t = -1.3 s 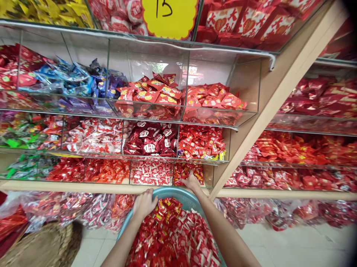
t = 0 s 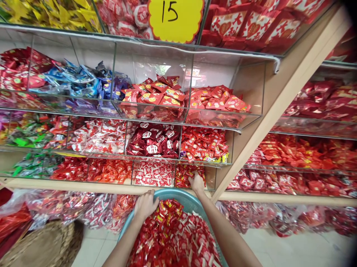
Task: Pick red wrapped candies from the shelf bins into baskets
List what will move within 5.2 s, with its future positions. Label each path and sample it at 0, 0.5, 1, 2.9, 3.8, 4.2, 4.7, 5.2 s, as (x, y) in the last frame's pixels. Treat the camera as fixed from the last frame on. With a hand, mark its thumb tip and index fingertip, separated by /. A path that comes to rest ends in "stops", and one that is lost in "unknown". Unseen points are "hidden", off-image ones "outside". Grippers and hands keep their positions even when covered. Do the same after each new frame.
handful of red and gold wrapped candies: (191, 176) (188, 181) (172, 210) hidden hidden (175, 204) stops
right hand: (191, 177)/(192, 173) (188, 180)/(188, 176) (171, 212)/(169, 204) unknown

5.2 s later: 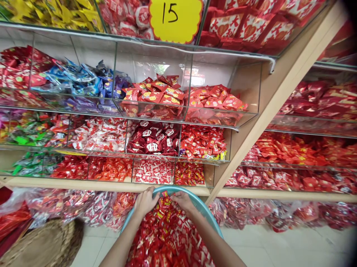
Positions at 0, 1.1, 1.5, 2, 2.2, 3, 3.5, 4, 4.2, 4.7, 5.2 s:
handful of red and gold wrapped candies: (175, 202) (177, 203) (171, 203) (158, 201) (157, 202) hidden hidden hidden hidden hidden hidden
right hand: (170, 196)/(174, 197) (175, 197)/(177, 199) (168, 203)/(169, 200) (156, 204)/(155, 200) (156, 203)/(155, 198) (184, 175)/(191, 171) (177, 179)/(187, 171) (178, 180)/(187, 171) (181, 179)/(186, 171) (189, 175)/(188, 170) (197, 169)/(198, 169)

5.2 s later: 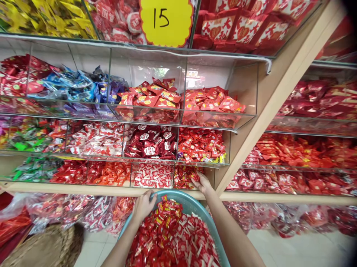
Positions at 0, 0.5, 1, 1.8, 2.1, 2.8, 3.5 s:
handful of red and gold wrapped candies: (195, 178) (199, 176) (191, 184) (174, 204) (170, 202) (170, 199) (172, 215)

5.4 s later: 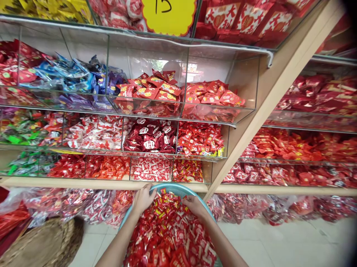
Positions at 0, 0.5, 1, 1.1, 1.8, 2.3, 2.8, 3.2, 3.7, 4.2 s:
handful of red and gold wrapped candies: (185, 202) (183, 201) (183, 202) (181, 201) (182, 203) (182, 198) (186, 196) (185, 195) (180, 201) (177, 199)
right hand: (181, 200)/(186, 205) (179, 199)/(185, 205) (181, 192)/(181, 193) (182, 192)/(181, 192) (180, 196)/(183, 195) (176, 198)/(180, 195) (182, 194)/(184, 191) (180, 193)/(185, 188) (179, 196)/(181, 191) (176, 194)/(178, 188)

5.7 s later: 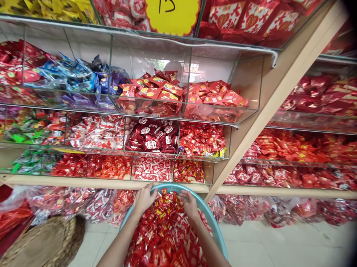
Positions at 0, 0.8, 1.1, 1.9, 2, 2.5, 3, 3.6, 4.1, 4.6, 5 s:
handful of red and gold wrapped candies: hidden hidden hidden hidden hidden hidden hidden hidden (192, 167) (196, 169) (186, 195)
right hand: (180, 195)/(181, 192) (180, 219)/(179, 206) (181, 218)/(180, 207) (183, 197)/(182, 191) (187, 188)/(185, 183) (186, 165)/(190, 160) (182, 166)/(187, 160) (185, 172)/(187, 165) (192, 167)/(193, 161) (197, 162)/(194, 164) (188, 184)/(183, 185)

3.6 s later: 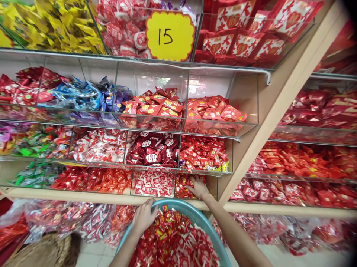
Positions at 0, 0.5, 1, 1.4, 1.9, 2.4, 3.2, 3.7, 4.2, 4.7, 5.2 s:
handful of red and gold wrapped candies: hidden (195, 181) (199, 184) (189, 213) (174, 231) (175, 229) (172, 216) (175, 224) (172, 224) (170, 220) (170, 218)
left hand: (156, 205)/(156, 202) (156, 205)/(156, 202) (156, 205)/(156, 202) (156, 205)/(156, 202) (151, 208)/(152, 203) (142, 226)/(142, 214) stops
right hand: (188, 186)/(190, 178) (195, 180)/(196, 174) (200, 176)/(196, 178) (191, 201)/(186, 202) (180, 218)/(173, 219) (175, 221)/(177, 220) (172, 207)/(175, 204) (178, 212)/(176, 211) (170, 210)/(172, 212) (171, 208)/(174, 207) (173, 204)/(171, 205)

